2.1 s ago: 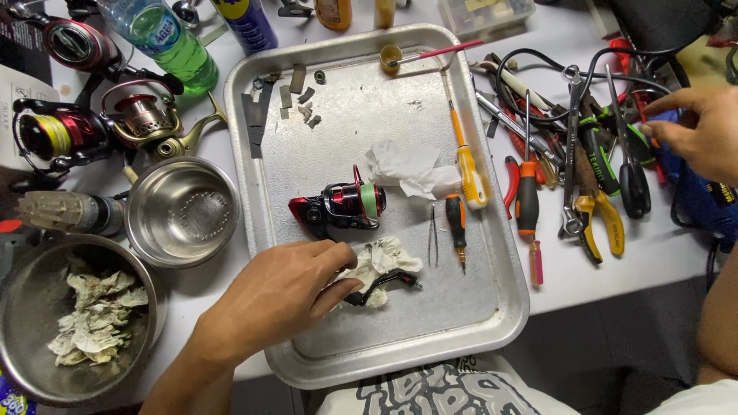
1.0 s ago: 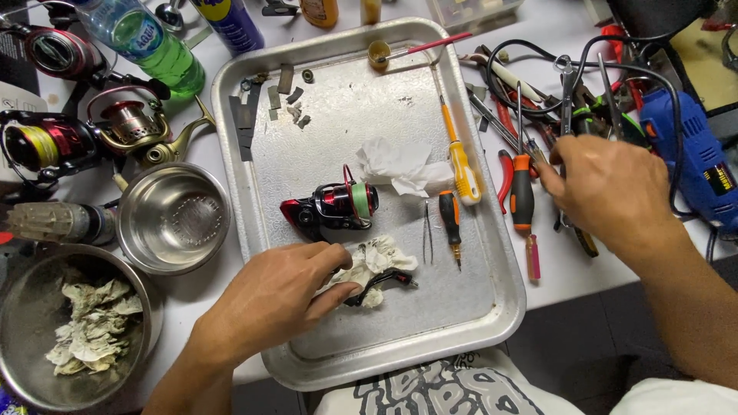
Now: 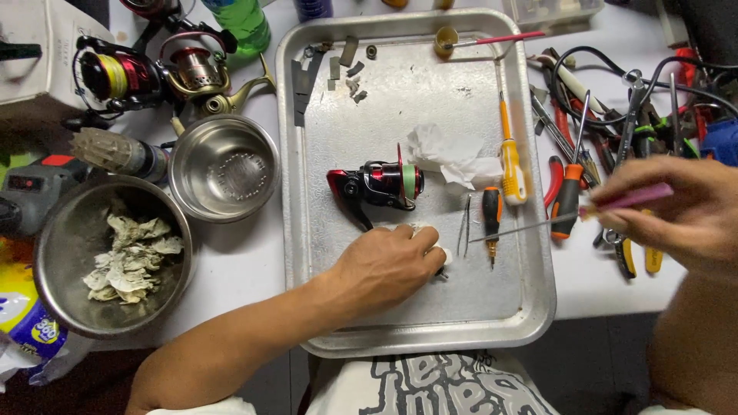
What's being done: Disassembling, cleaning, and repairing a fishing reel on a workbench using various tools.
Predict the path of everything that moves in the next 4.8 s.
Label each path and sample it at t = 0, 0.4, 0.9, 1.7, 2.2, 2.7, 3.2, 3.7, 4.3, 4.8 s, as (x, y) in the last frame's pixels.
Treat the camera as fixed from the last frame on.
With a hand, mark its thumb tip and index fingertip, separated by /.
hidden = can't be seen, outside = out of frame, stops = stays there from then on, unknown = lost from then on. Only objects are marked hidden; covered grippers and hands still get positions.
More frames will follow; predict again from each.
pink-handled screwdriver: (582, 212) (550, 145) (553, 194) (544, 205) (534, 191) (534, 203) (525, 213) (530, 212) (508, 224) (511, 224)
black reel crank handle: (436, 270) (400, 233) (399, 215) (395, 226) (391, 238) (391, 235) (393, 256) (394, 251) (391, 270) (396, 262)
left hand: (423, 255)/(424, 254) (413, 236)/(413, 215) (408, 223)/(422, 193) (409, 231)/(435, 204) (410, 245)/(437, 224) (411, 237)/(437, 217) (412, 265)/(446, 261) (412, 258)/(440, 252) (406, 289)/(443, 290) (414, 277)/(435, 263)
right hand: (619, 225)/(605, 194) (609, 100)/(563, 126) (607, 194)/(567, 181) (573, 216)/(541, 199) (562, 189)/(535, 188) (559, 206)/(534, 196) (544, 213)/(521, 215) (548, 216)/(526, 215) (527, 227)/(507, 232) (521, 228)/(502, 226)

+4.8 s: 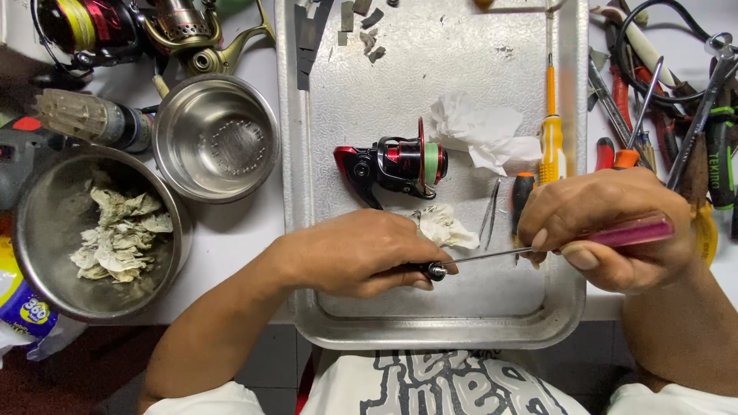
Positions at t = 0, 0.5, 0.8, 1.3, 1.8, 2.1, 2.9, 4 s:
pink-handled screwdriver: (559, 246) (552, 254) (561, 242) (548, 234) (555, 218) (561, 218) (539, 216) (519, 227)
black reel crank handle: (408, 270) (406, 282) (404, 274) (403, 273) (398, 263) (396, 262) (399, 270) (416, 282)
left hand: (427, 286)/(453, 268) (425, 302)/(456, 294) (427, 293)/(455, 285) (424, 293)/(454, 285) (421, 282)/(455, 280) (420, 280)/(453, 275) (420, 290)/(460, 283) (426, 307)/(449, 295)
right hand: (570, 250)/(544, 241) (574, 262)/(542, 261) (587, 242)/(555, 240) (574, 233)/(544, 232) (596, 217)/(561, 216) (605, 210)/(566, 210) (576, 206)/(547, 211) (543, 214)/(521, 224)

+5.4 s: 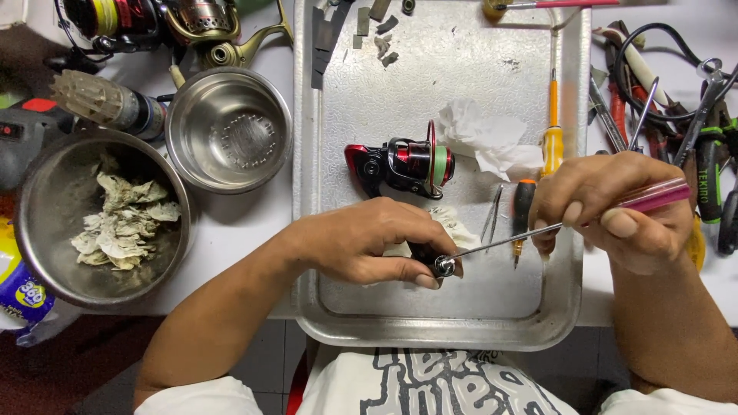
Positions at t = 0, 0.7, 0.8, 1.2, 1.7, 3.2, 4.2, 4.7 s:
pink-handled screwdriver: (570, 222) (564, 200) (563, 195) (570, 189) (589, 199) (597, 220) (589, 203) (590, 201)
black reel crank handle: (423, 255) (420, 238) (420, 233) (423, 237) (422, 243) (428, 227) (420, 225) (420, 226)
left hand: (433, 283)/(458, 267) (439, 264)/(462, 252) (440, 256)/(462, 246) (441, 263)/(468, 241) (442, 266)/(465, 238) (447, 247)/(450, 224) (446, 244)/(449, 219) (446, 250)/(449, 221)
right hand: (608, 218)/(573, 219) (610, 187)/(575, 193) (609, 181)/(577, 187) (613, 171)/(584, 178) (629, 188)/(583, 187) (668, 222)/(608, 205) (641, 198)/(591, 192) (652, 195)/(603, 189)

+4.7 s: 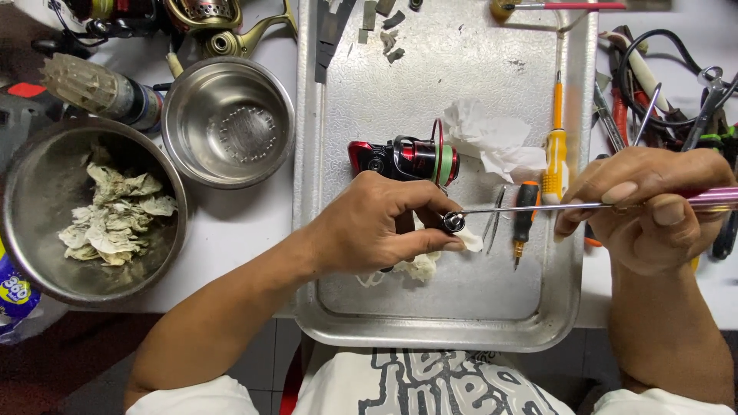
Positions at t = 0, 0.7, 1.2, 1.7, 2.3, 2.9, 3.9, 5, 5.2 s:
pink-handled screwdriver: (602, 205) (590, 198) (584, 186) (576, 190) (581, 193) (591, 200) (589, 214) (575, 190) (589, 196)
black reel crank handle: (429, 226) (428, 220) (433, 222) (430, 233) (431, 234) (431, 240) (435, 253) stops
left hand: (456, 251)/(459, 221) (451, 237)/(466, 217) (455, 246)/(470, 224) (452, 250)/(474, 227) (450, 249)/(474, 227) (455, 260)/(476, 238) (452, 278)/(481, 258) (454, 283)/(486, 272) (454, 280)/(483, 266)
right hand: (666, 201)/(615, 193) (642, 194)/(599, 190) (640, 177)/(602, 175) (626, 173)/(590, 178) (630, 179)/(592, 184) (646, 188)/(603, 190) (637, 201)/(596, 205) (623, 164)/(590, 179) (646, 175)/(605, 185)

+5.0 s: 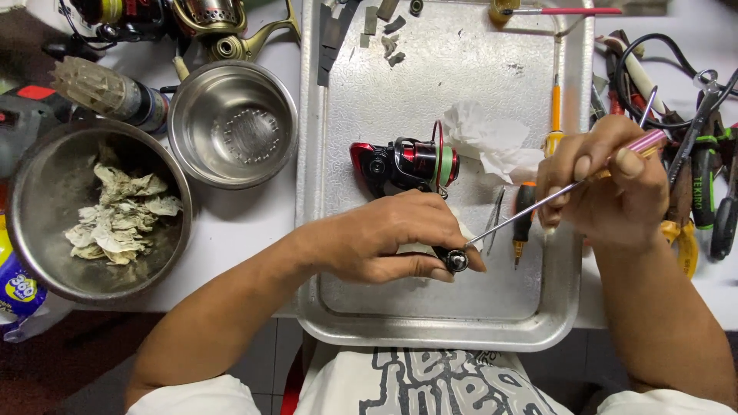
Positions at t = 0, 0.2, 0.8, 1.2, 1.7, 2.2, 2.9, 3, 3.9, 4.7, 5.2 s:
pink-handled screwdriver: (570, 188) (583, 194) (603, 212) (599, 217) (568, 212) (578, 213) (573, 208) (570, 204) (588, 215) (567, 187) (602, 183)
black reel crank handle: (441, 254) (439, 252) (435, 238) (433, 232) (435, 260) (432, 252) (434, 250) (434, 250) (431, 241) (432, 238) (432, 247)
left hand: (452, 280)/(484, 269) (453, 277)/(481, 264) (455, 267)/(471, 238) (451, 250)/(469, 230) (451, 286)/(485, 266) (452, 277)/(482, 259) (452, 279)/(474, 260) (451, 277)/(473, 259) (454, 271)/(479, 251) (452, 267)/(481, 253) (449, 270)/(470, 253)
right hand: (616, 162)/(585, 177) (638, 172)/(599, 183) (667, 206)/(618, 202) (638, 220)/(599, 212) (605, 201)/(571, 209) (612, 205)/(582, 210) (608, 197)/(574, 203) (602, 195)/(570, 203) (625, 211)/(589, 210) (609, 177)/(577, 181) (663, 160)/(623, 171)

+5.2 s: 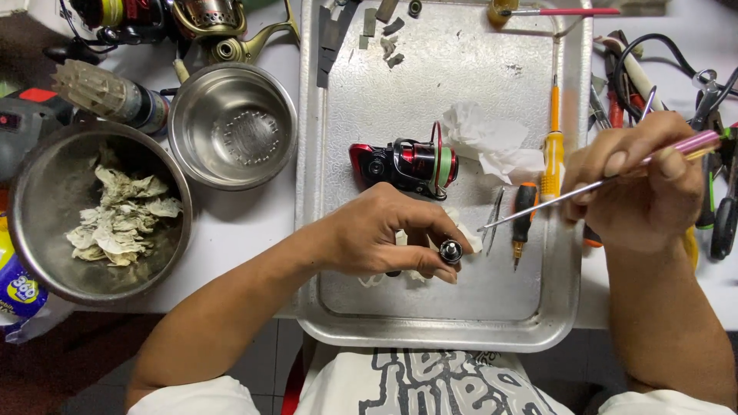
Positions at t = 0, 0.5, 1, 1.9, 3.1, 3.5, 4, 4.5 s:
pink-handled screwdriver: (600, 183) (608, 245) (590, 261) (584, 251) (551, 216) (539, 222) (547, 210) (562, 237)
black reel crank handle: (430, 248) (428, 234) (424, 233) (425, 229) (410, 229) (410, 229) (405, 229) (411, 243)
left hand: (447, 270)/(468, 253) (449, 242)/(448, 222) (451, 241)/(443, 226) (455, 244)/(445, 222) (444, 221)/(448, 187) (442, 217)/(444, 184) (447, 223)/(458, 186) (450, 233)/(451, 202)
right hand: (660, 160)/(621, 171) (675, 250)/(614, 246) (630, 277)/(585, 266) (614, 259)/(567, 253) (603, 236)/(562, 214) (583, 248)/(550, 222) (607, 217)/(561, 209) (631, 260)/(573, 239)

